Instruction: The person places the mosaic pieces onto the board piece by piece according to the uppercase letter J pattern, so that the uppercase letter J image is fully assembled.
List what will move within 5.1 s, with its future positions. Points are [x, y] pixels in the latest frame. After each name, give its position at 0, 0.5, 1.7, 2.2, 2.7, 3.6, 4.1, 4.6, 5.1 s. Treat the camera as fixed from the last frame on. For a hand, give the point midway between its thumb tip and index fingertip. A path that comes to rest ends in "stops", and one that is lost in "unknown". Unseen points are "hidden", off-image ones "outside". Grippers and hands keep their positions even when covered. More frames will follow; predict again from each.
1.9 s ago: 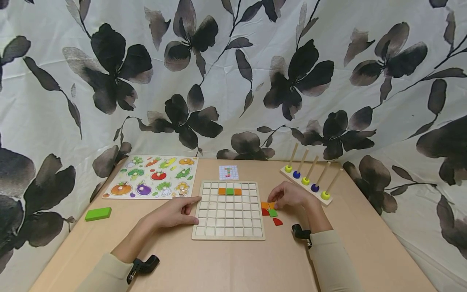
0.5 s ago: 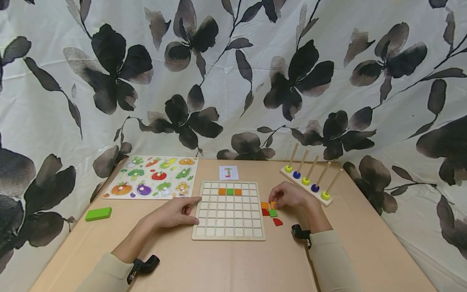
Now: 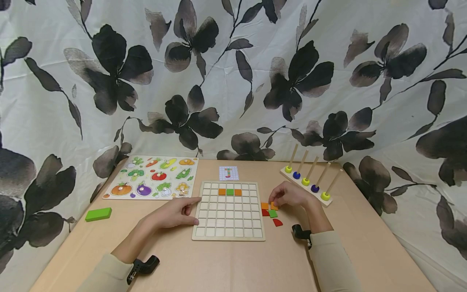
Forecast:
orange square tile: [273, 205] [272, 204] [252, 190] [240, 187] [235, 190] [231, 198] stops
right hand: [271, 204] [270, 201] [252, 191] [241, 189] [234, 191] [231, 201] stops

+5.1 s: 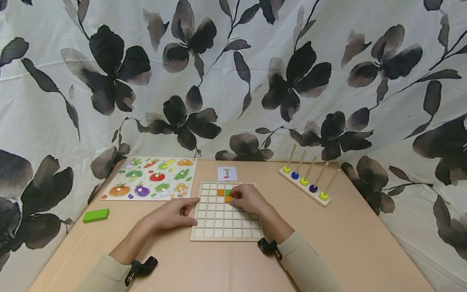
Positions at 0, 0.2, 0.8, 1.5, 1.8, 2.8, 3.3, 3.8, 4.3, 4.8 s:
right hand: [228, 202] [228, 202] [228, 201] [233, 195] [237, 193] [258, 198] [264, 205] [269, 212] stops

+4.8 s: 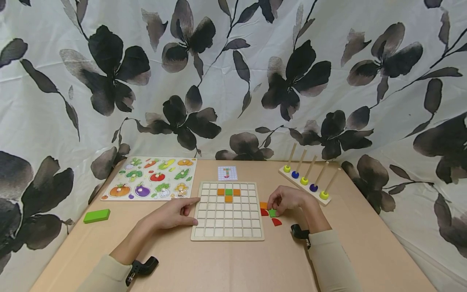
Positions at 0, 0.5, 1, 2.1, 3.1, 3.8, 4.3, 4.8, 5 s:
green square tile: [273, 213] [272, 213] [272, 213] [268, 205] [257, 197] [241, 198] [234, 199] [230, 203] [230, 205]
right hand: [271, 214] [271, 215] [270, 215] [267, 204] [257, 198] [241, 200] [233, 201] [229, 206] [229, 207]

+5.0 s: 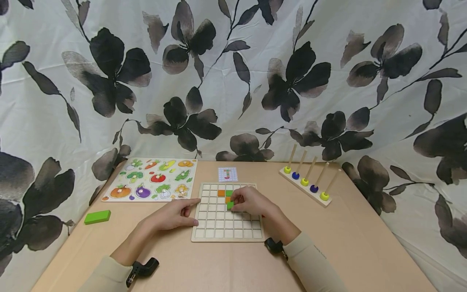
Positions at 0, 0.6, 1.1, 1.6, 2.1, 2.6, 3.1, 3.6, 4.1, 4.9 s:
right hand: [229, 208] [229, 210] [228, 210] [228, 209] [229, 205] [236, 197] [244, 193] [254, 195] [259, 200] [261, 206]

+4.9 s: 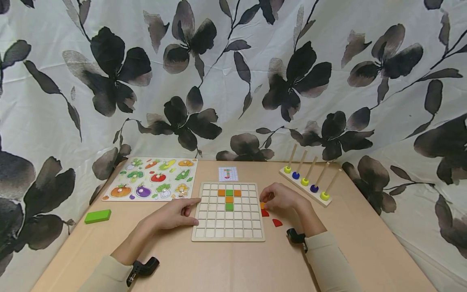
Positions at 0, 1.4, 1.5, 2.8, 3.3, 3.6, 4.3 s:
orange square tile: [263, 206] [263, 205] [263, 206] [260, 195] [258, 195] [254, 193] [243, 199]
right hand: [261, 206] [261, 207] [261, 207] [260, 195] [257, 195] [254, 195] [242, 201]

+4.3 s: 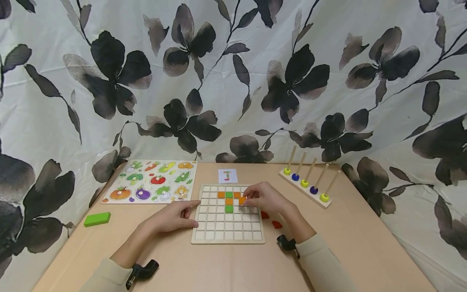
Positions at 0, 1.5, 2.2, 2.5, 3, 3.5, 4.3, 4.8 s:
orange square tile: [242, 200] [230, 215] stops
right hand: [241, 203] [229, 220] [228, 220] [228, 221] [228, 221] [228, 217] [240, 201] [250, 199]

